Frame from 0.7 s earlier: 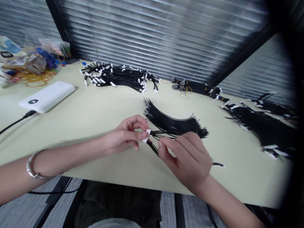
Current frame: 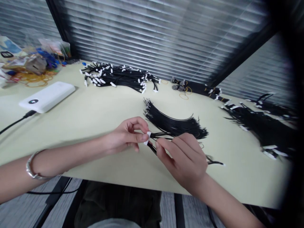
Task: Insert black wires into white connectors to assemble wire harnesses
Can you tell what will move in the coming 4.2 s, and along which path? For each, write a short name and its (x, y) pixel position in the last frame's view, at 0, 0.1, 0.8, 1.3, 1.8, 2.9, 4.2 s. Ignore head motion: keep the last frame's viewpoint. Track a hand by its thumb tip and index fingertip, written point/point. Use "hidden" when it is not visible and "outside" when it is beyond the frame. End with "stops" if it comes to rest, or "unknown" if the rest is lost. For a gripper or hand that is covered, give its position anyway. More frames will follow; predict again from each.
black wire harness with white connectors: (152, 148) (152, 148) (172, 156) (173, 155) (172, 155) (153, 138) (153, 140)
single black wire: hidden hidden hidden hidden hidden (168, 136) (159, 136)
left hand: (149, 137)/(147, 131) (149, 139)/(146, 132) (150, 136)/(149, 132) (149, 135)/(148, 131) (149, 135)/(148, 131) (146, 129)/(145, 120) (146, 129)/(147, 119)
right hand: (159, 144)/(159, 145) (159, 145)/(158, 146) (163, 111)/(162, 114) (152, 103)/(152, 104) (153, 106)/(153, 107) (162, 137)/(159, 138) (162, 139)/(159, 140)

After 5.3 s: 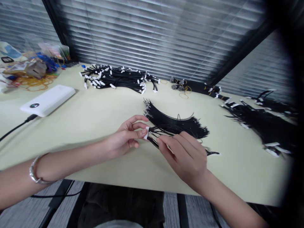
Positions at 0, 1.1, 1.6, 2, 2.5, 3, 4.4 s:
black wire harness with white connectors: (154, 142) (157, 145) (155, 144) (155, 144) (155, 144) (155, 146) (173, 156)
single black wire: (158, 137) (162, 137) (158, 139) (174, 141) (184, 141) (184, 142) hidden
left hand: (147, 133)/(148, 121) (148, 133)/(149, 123) (148, 133)/(148, 123) (148, 133)/(148, 123) (148, 134)/(149, 124) (149, 136)/(150, 128) (151, 136)/(151, 131)
right hand: (160, 141)/(161, 142) (164, 140)/(163, 140) (162, 142)/(162, 141) (162, 143)/(161, 140) (161, 143)/(161, 140) (160, 144)/(159, 141) (156, 106)/(156, 107)

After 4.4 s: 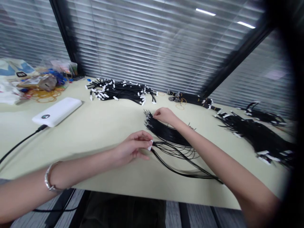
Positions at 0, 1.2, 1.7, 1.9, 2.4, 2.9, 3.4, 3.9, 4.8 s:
black wire harness with white connectors: (173, 163) (167, 156) (158, 150) (158, 150) (159, 151) (159, 151) (156, 151) (156, 151) (168, 156)
single black wire: hidden (179, 130) (170, 145) (169, 146) (169, 147) (169, 147) (158, 147) (160, 146) hidden
left hand: (153, 144)/(153, 140) (150, 141)/(149, 135) (149, 139)/(147, 134) (149, 139)/(147, 134) (149, 139)/(148, 133) (149, 139)/(148, 134) (152, 143)/(150, 138) stops
right hand: (155, 117)/(155, 117) (166, 123)/(164, 124) (167, 145)/(165, 145) (168, 147)/(166, 146) (168, 147)/(166, 147) (168, 147)/(166, 147) (161, 147)/(162, 148) (160, 145)/(160, 146) (153, 118)/(153, 119)

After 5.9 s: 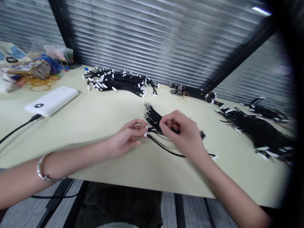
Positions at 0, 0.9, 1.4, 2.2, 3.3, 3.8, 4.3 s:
black wire harness with white connectors: (161, 143) (154, 142) (153, 140) (166, 146) (156, 139) stops
single black wire: (173, 130) (156, 136) (155, 136) hidden hidden hidden hidden
single black wire: hidden hidden hidden hidden (165, 130) (163, 136) (163, 136)
right hand: (164, 123)/(163, 124) (159, 140)/(160, 139) (158, 140)/(160, 139) (158, 117)/(157, 123) (160, 128)/(159, 129) (161, 137)/(160, 140) (161, 136)/(160, 140)

